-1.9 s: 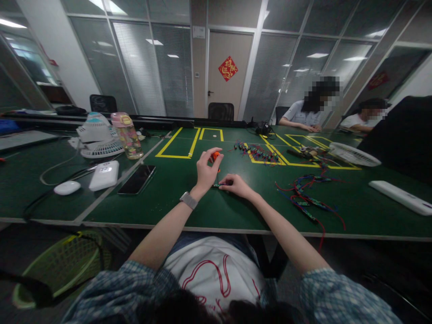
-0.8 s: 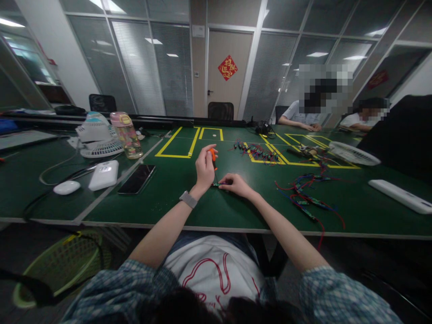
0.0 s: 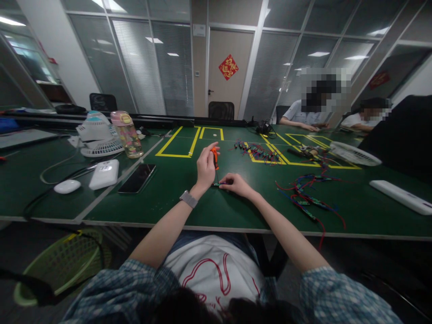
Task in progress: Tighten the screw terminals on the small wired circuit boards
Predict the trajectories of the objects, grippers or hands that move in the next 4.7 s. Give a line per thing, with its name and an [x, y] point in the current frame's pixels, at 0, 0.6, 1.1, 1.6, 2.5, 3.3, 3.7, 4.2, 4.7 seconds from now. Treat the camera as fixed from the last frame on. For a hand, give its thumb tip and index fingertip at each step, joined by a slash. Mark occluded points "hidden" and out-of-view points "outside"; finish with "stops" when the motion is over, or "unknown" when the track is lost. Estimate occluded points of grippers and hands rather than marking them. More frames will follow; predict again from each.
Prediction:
left hand: [212, 151]/[218, 144] [221, 153]/[222, 147] [211, 151]/[218, 144] [218, 152]/[220, 148] [212, 151]/[218, 145] [213, 151]/[217, 145] [217, 152]/[219, 147] [214, 152]/[218, 146] [212, 152]/[217, 146]

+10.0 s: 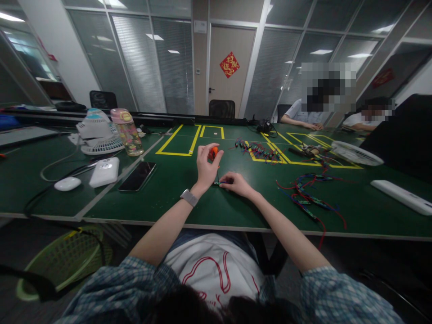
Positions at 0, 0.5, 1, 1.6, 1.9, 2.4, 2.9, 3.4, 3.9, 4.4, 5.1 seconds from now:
left hand: [221, 152]/[219, 146] [213, 150]/[218, 143] [220, 151]/[221, 146] [220, 151]/[221, 146] [213, 150]/[218, 145] [221, 152]/[221, 148] [213, 150]/[217, 144] [211, 149]/[218, 144] [215, 149]/[218, 145] stops

